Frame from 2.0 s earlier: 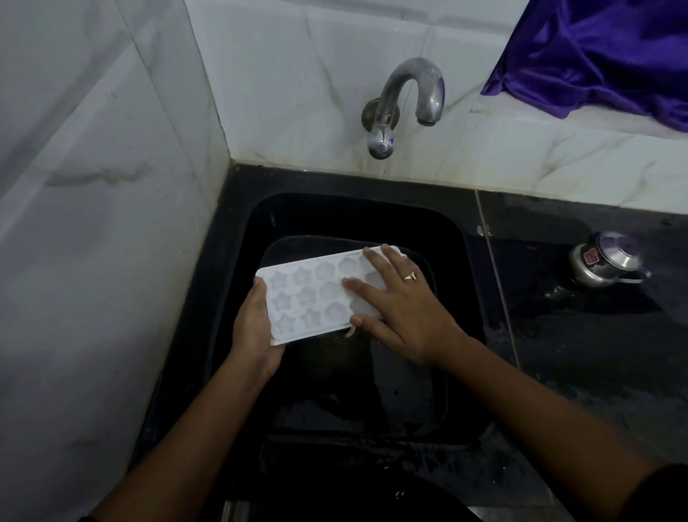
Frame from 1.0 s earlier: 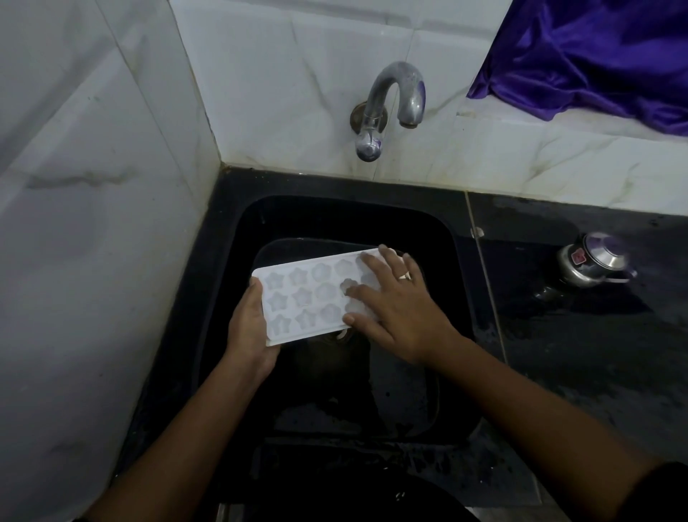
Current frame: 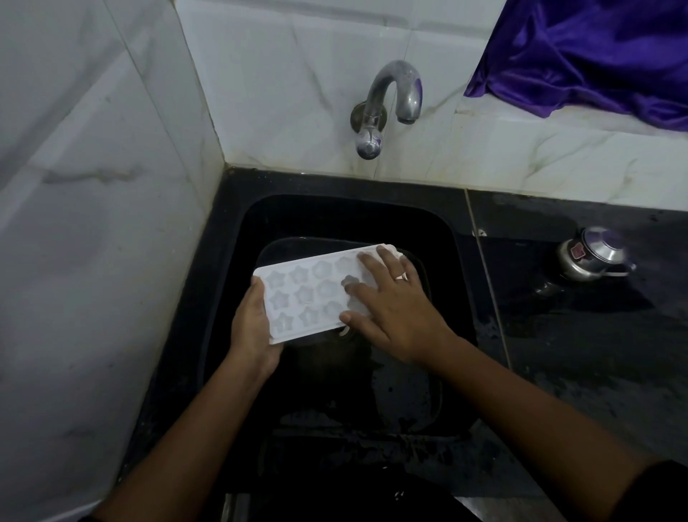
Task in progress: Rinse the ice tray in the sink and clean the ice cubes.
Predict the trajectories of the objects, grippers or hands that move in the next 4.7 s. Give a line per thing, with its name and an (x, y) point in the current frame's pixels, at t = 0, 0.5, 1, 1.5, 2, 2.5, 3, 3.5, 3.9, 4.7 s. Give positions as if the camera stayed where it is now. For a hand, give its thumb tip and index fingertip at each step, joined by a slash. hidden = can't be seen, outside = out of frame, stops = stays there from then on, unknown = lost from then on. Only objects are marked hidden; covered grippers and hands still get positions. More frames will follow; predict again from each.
white plastic ice cube tray: (333, 293) (342, 295) (336, 297) (339, 295) (346, 291) (329, 290) (331, 291) (343, 297) (354, 298) (370, 298)
left hand: (258, 277)/(292, 280) (265, 278)/(299, 283) (260, 279)/(294, 283) (267, 277)/(300, 282) (271, 275)/(304, 279) (257, 274)/(289, 277) (261, 274)/(291, 279) (266, 280)/(299, 285) (277, 281)/(310, 285) (294, 292)/(329, 292)
right hand: (346, 308)/(351, 286) (343, 300)/(354, 290) (339, 313)/(349, 292) (352, 299)/(357, 288) (343, 303)/(356, 291) (365, 306)/(358, 274) (363, 300)/(368, 282) (375, 291)/(378, 284) (381, 293)/(385, 287) (401, 304)/(397, 284)

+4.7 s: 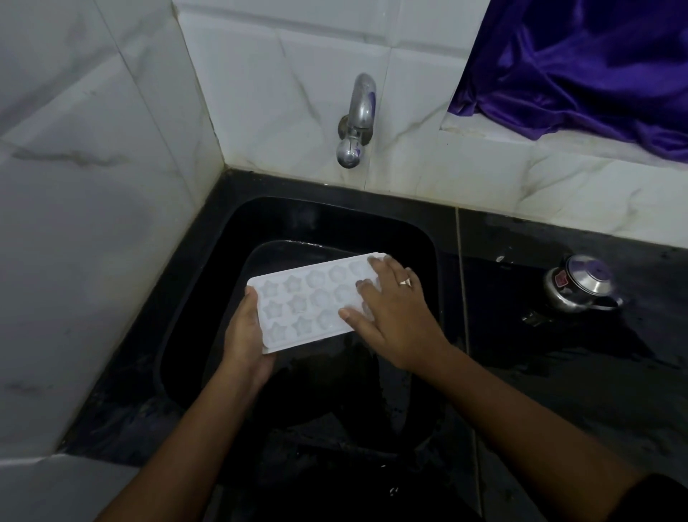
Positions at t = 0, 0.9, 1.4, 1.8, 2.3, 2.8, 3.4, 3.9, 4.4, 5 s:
right hand: (349, 309)/(358, 290) (364, 292)/(364, 285) (358, 309)/(363, 292) (359, 308)/(361, 290) (362, 296)/(364, 287) (355, 307)/(358, 290) (373, 300)/(374, 283) (367, 303)/(375, 289) (377, 295)/(379, 285) (374, 301)/(375, 286)

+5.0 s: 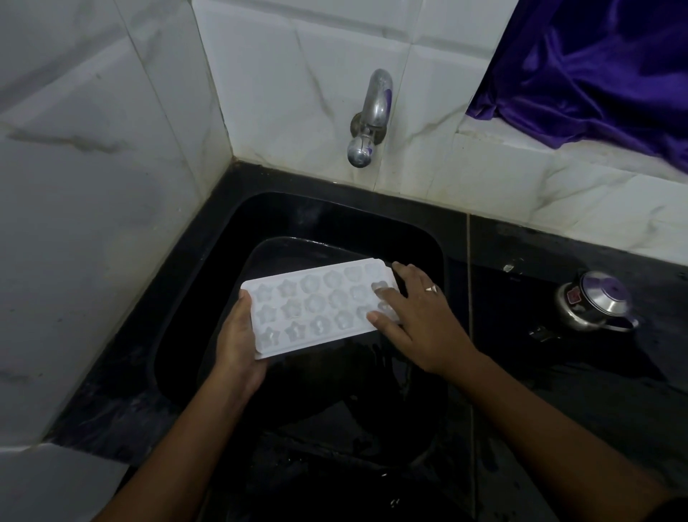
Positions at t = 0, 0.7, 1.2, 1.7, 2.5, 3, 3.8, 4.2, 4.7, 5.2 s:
white plastic ice cube tray: (324, 307) (323, 305) (313, 302) (314, 299) (313, 299) (323, 299) (315, 298) (297, 294) (298, 289) (297, 287)
left hand: (248, 289)/(279, 293) (249, 287)/(281, 292) (234, 286)/(265, 290) (240, 284)/(271, 290) (240, 285)/(269, 291) (248, 285)/(278, 289) (235, 283)/(268, 287) (219, 273)/(251, 280) (222, 264)/(255, 272) (228, 256)/(261, 265)
right hand: (378, 307)/(379, 291) (376, 311)/(378, 293) (371, 322)/(373, 284) (368, 324)/(373, 298) (378, 317)/(375, 297) (374, 306)/(382, 301) (365, 314)/(374, 303) (349, 317)/(361, 296) (308, 327)/(337, 294) (323, 316)/(338, 300)

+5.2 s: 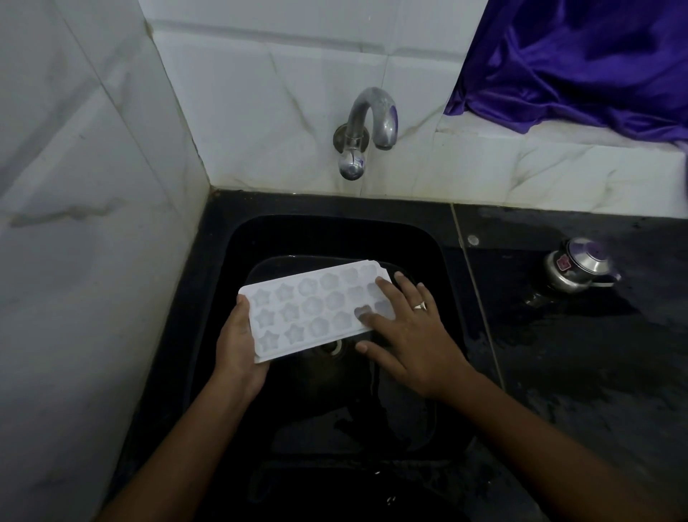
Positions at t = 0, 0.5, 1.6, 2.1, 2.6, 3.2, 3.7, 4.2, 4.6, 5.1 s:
white plastic ice cube tray: (320, 310) (331, 306) (330, 303) (325, 303) (331, 303) (321, 300) (331, 301) (333, 303) (331, 306) (336, 303)
right hand: (361, 336)/(365, 315) (358, 319)/(370, 314) (353, 324)/(366, 308) (363, 325)/(369, 306) (355, 324)/(369, 307) (348, 334)/(357, 307) (346, 324)/(353, 310) (341, 335)/(350, 317) (347, 335)/(351, 317) (345, 326)/(355, 317)

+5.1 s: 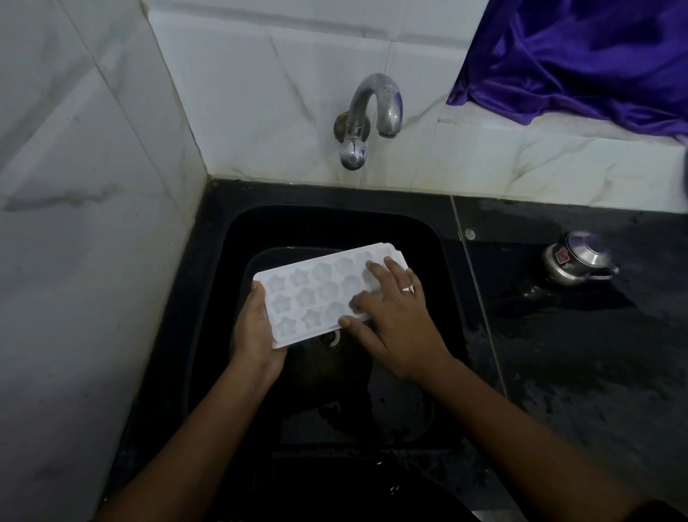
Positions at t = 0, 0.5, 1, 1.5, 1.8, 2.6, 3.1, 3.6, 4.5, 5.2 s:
white plastic ice cube tray: (337, 294) (338, 290) (343, 292) (336, 294) (339, 295) (340, 293) (343, 291) (349, 289) (379, 291) (389, 291)
left hand: (258, 282)/(291, 284) (258, 279)/(293, 281) (263, 279)/(297, 284) (259, 281)/(294, 285) (261, 281)/(295, 284) (260, 281)/(295, 285) (262, 279)/(297, 283) (266, 278)/(301, 280) (301, 291)/(331, 289) (315, 297)/(341, 295)
right hand: (346, 317)/(356, 307) (330, 329)/(338, 307) (321, 328)/(339, 316) (331, 336)/(337, 312) (327, 341)/(338, 316) (333, 325)/(340, 312) (327, 334)/(338, 314) (339, 324)/(347, 306) (366, 343)/(364, 322) (369, 342)/(372, 326)

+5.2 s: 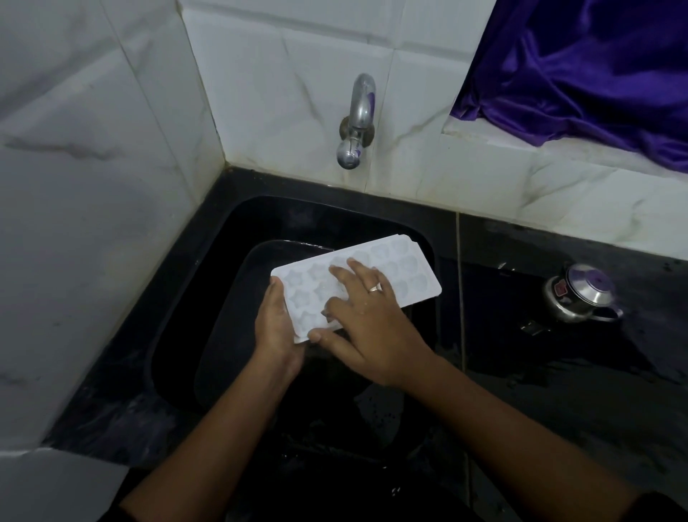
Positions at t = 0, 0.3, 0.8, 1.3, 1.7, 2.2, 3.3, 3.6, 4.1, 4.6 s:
white plastic ice cube tray: (356, 287) (349, 285) (343, 285) (353, 288) (358, 287) (347, 290) (351, 292) (353, 294) (304, 296) (306, 290)
left hand: (279, 279)/(309, 284) (273, 276)/(304, 282) (268, 275)/(300, 280) (280, 276)/(309, 284) (281, 277)/(310, 284) (275, 280)/(304, 287) (278, 281)/(304, 287) (280, 283)/(309, 289) (230, 281)/(261, 287) (235, 279)/(264, 283)
right hand: (313, 328)/(329, 317) (313, 326)/(323, 313) (319, 336)/(321, 309) (299, 341)/(306, 319) (294, 344)/(304, 323) (297, 345)/(301, 324) (292, 345)/(305, 329) (293, 343)/(304, 332) (362, 325)/(354, 281) (374, 283)/(369, 273)

